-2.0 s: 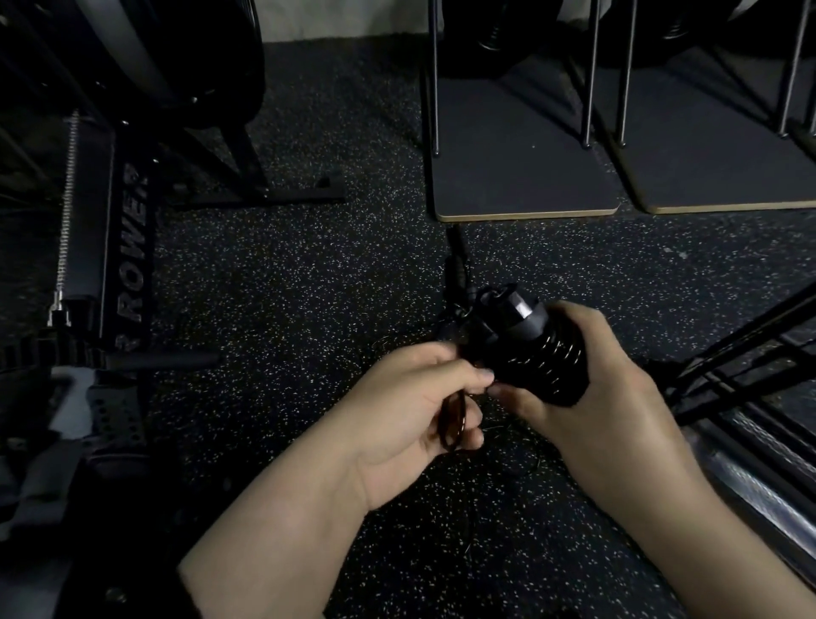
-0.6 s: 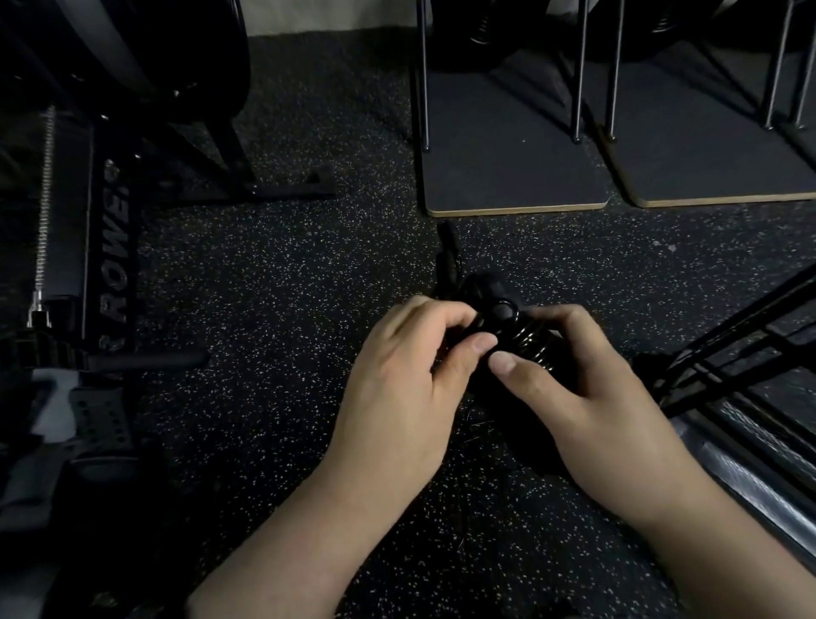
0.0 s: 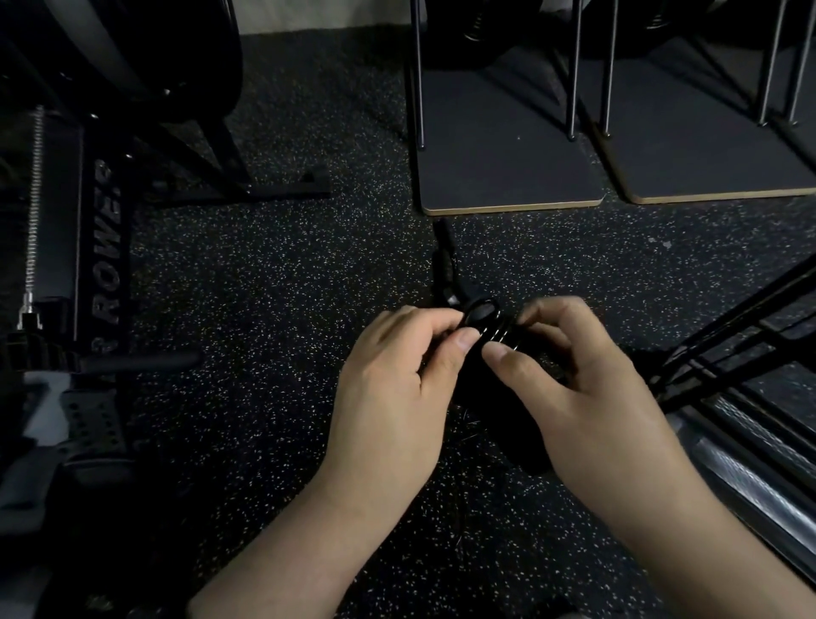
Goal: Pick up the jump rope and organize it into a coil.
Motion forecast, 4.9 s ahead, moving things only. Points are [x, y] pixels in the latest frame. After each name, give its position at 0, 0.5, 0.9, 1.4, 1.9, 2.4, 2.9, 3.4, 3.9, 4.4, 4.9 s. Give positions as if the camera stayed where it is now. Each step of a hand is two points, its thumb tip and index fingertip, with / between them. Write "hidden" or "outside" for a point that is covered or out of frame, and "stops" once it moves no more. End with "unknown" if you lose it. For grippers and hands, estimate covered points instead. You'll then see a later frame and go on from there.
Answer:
black jump rope: [493, 342] [501, 350] [500, 351] [499, 354] [505, 359] [505, 356] [495, 356] [497, 357] [487, 354] [489, 353] [490, 376]
left hand: [468, 326]/[463, 314] [485, 351]/[492, 318] [493, 354]/[490, 305] [482, 355]/[489, 321] [484, 351]/[489, 311] [486, 359]/[500, 326] [480, 354]/[487, 324] [489, 365]/[501, 330] [477, 357]/[487, 325] [481, 353]/[495, 321] [470, 371]/[492, 349]
right hand: [486, 345]/[506, 329] [521, 353]/[515, 342] [517, 353]/[517, 339] [504, 360]/[502, 342] [527, 357]/[517, 365] [522, 350]/[496, 365] [495, 365]/[497, 365] [510, 361]/[498, 372] [507, 351]/[492, 360] [504, 348]/[499, 350] [497, 369]/[490, 366]

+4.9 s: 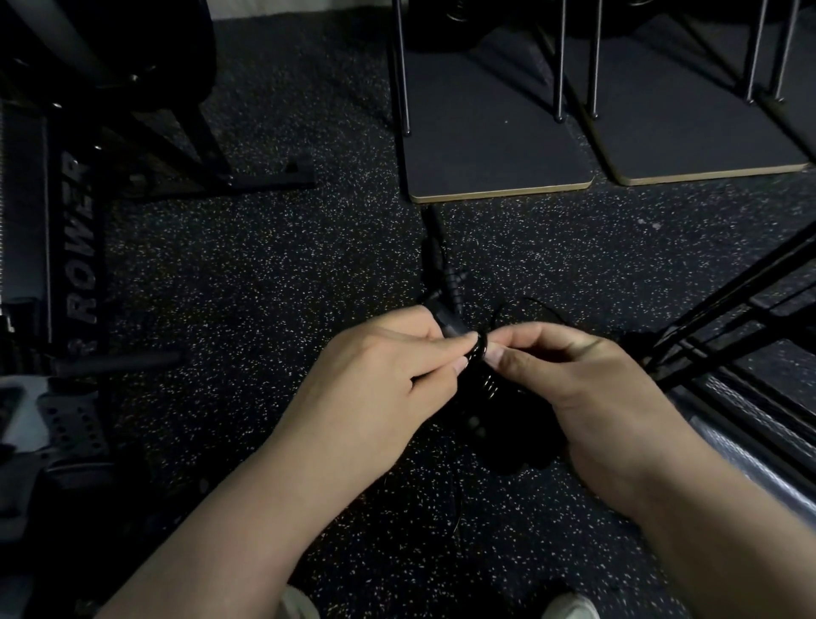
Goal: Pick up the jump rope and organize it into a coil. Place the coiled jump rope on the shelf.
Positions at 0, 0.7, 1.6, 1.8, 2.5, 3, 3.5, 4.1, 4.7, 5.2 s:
black jump rope: [477, 364] [478, 424] [474, 350] [472, 346] [486, 335] [447, 334] [717, 344] hidden outside outside
left hand: [456, 359]/[479, 335] [463, 397]/[469, 409] [464, 362]/[472, 321] [458, 345]/[477, 320] [429, 310]/[395, 248] [424, 297]/[458, 320] [622, 291]/[589, 295] unknown
right hand: [484, 356]/[476, 353] [476, 391]/[468, 395] [486, 346]/[488, 347] [482, 343]/[486, 340] [510, 323]/[504, 345] [454, 341]/[465, 292] [590, 408]/[688, 304] outside outside outside

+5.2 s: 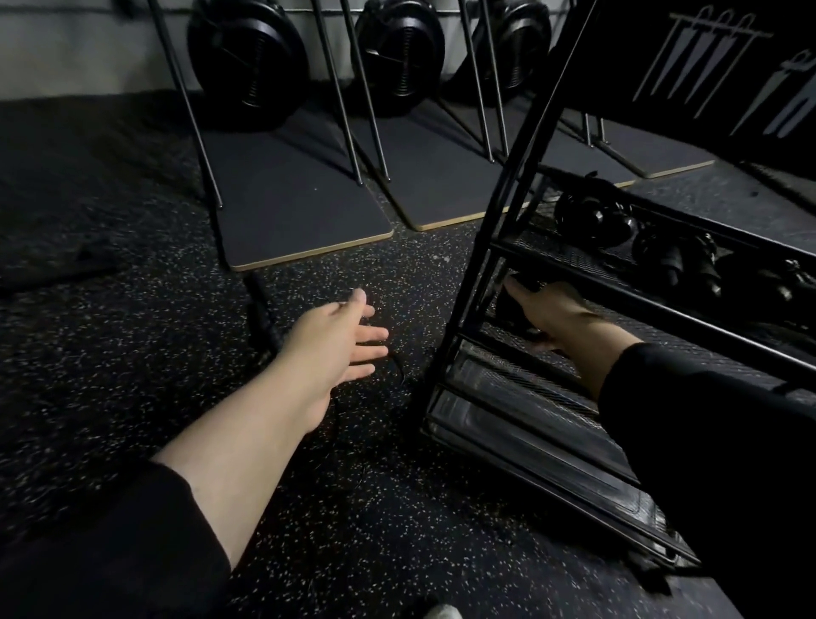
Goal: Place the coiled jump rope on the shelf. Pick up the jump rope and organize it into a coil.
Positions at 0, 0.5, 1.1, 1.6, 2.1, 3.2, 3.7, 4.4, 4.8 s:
black jump rope: [520, 300] [520, 288] [515, 286] [497, 294] hidden hidden hidden hidden hidden
black jump rope: [259, 350] [259, 350] [259, 350] [259, 350] [259, 350] [263, 335] [275, 340] [135, 239] outside
left hand: [358, 290]/[377, 308] [362, 297]/[381, 315] [325, 288]/[348, 305] [154, 305]/[185, 351] [97, 398]/[118, 400] [173, 392]/[182, 394] [171, 393]/[178, 395] [121, 319]/[125, 289] outside
right hand: [503, 276]/[524, 305] [502, 279]/[525, 296] [516, 260]/[526, 286] [381, 364]/[402, 398] [263, 404]/[270, 413] [266, 347]/[275, 342] [268, 352]/[280, 343] [111, 268]/[107, 264] outside

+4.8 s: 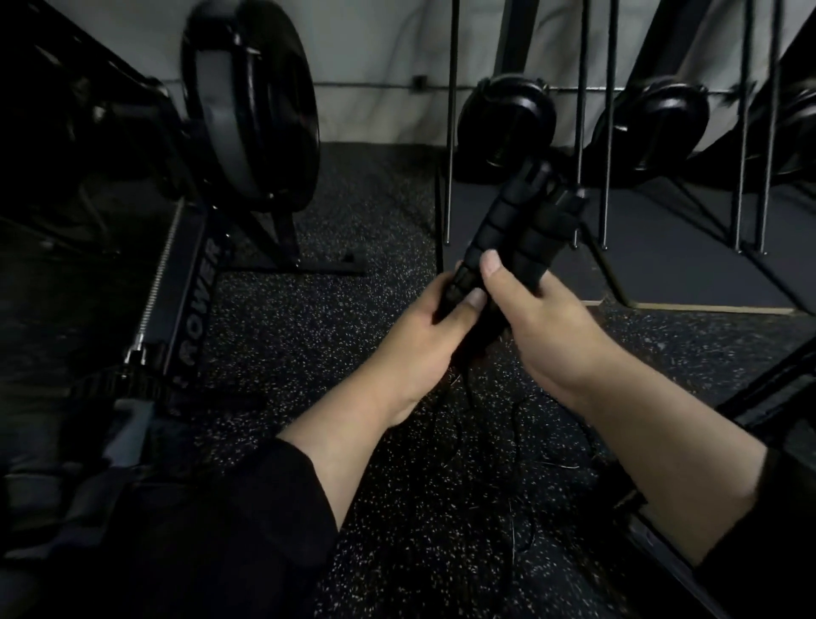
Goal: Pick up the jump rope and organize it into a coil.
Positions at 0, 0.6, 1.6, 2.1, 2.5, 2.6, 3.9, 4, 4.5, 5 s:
black jump rope: [510, 255] [497, 366] [494, 369] [477, 469] [492, 392] [495, 370] [510, 355] [509, 353] [518, 408] [481, 483]
left hand: [490, 290]/[493, 273] [498, 367]/[489, 361] [464, 401]/[456, 419] [471, 460]/[454, 429] [462, 395]/[468, 414] [469, 402]/[482, 416] [472, 387]/[499, 394] [475, 397]/[487, 409] [492, 414]/[496, 411] [484, 441]/[478, 432]
right hand: [485, 257]/[459, 259] [530, 391]/[507, 312] [490, 402]/[498, 346] [493, 509]/[461, 436] [479, 413]/[463, 360] [496, 413]/[501, 346] [525, 395]/[526, 355] [509, 383]/[525, 357] [501, 434]/[509, 398] [512, 516]/[486, 470]

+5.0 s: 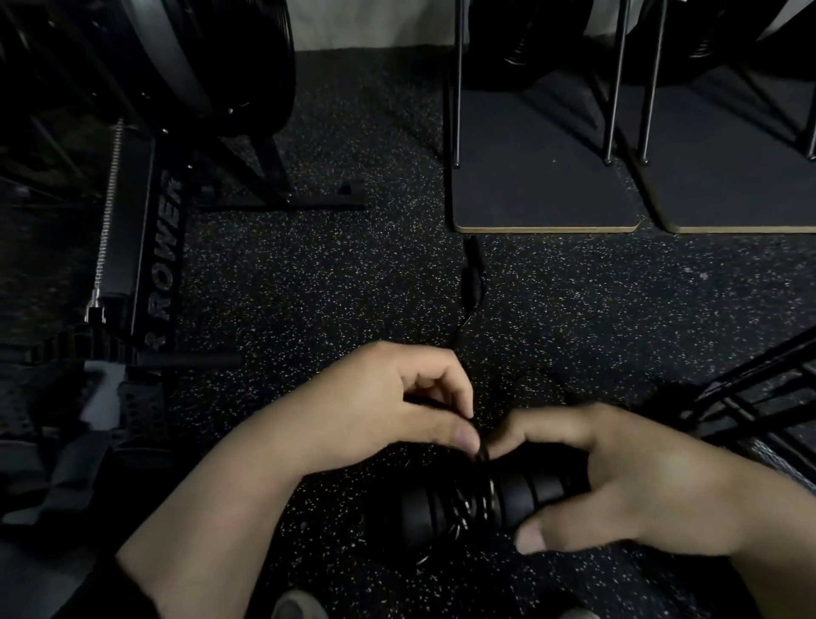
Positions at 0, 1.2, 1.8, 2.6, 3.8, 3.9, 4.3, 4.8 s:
black jump rope: [474, 500] [513, 418] [510, 341] [506, 354] [533, 308] [532, 309] [520, 385] [474, 474]
left hand: [481, 439]/[473, 421] [462, 385]/[455, 371] [452, 350]/[471, 364] [483, 383]/[490, 379] [497, 373]/[496, 379] [496, 372]/[488, 389] [503, 396]/[500, 396] [501, 450]/[477, 412]
right hand: [518, 550]/[482, 481] [526, 465]/[498, 391] [559, 391]/[509, 316] [497, 387]/[525, 343] [561, 338]/[545, 291] [553, 336]/[543, 301] [490, 417]/[495, 332] [499, 518]/[484, 442]

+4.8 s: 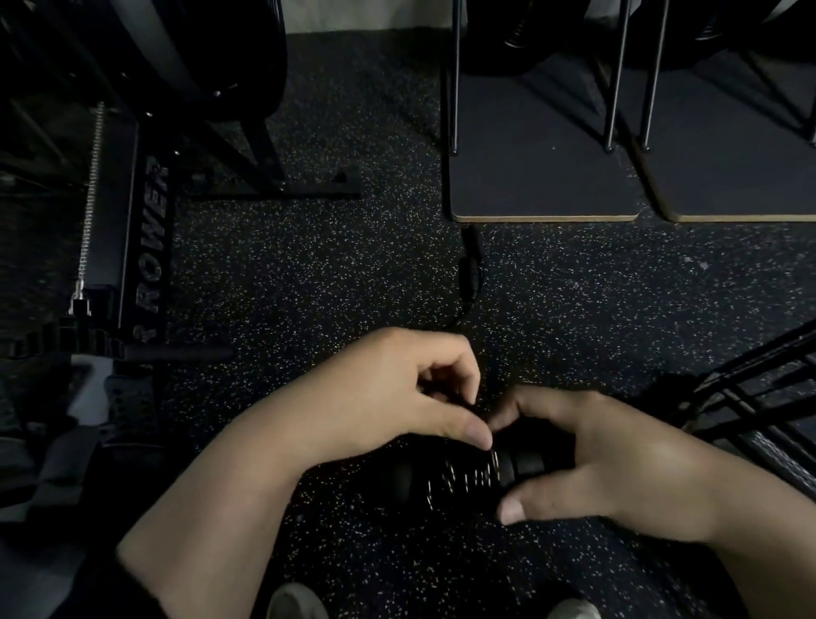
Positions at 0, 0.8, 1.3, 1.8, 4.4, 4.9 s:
black jump rope: [469, 475] [531, 309] [502, 404] [511, 414] [777, 165] [776, 170]
left hand: [497, 450]/[472, 409] [470, 354]/[470, 369] [466, 387]/[454, 374] [464, 339]/[462, 345] [360, 197]/[373, 175] [372, 215]/[380, 218]
right hand: [495, 522]/[479, 442] [556, 342]/[545, 286] [513, 442]/[493, 370] [560, 458]/[500, 375] [773, 237]/[751, 177] unknown

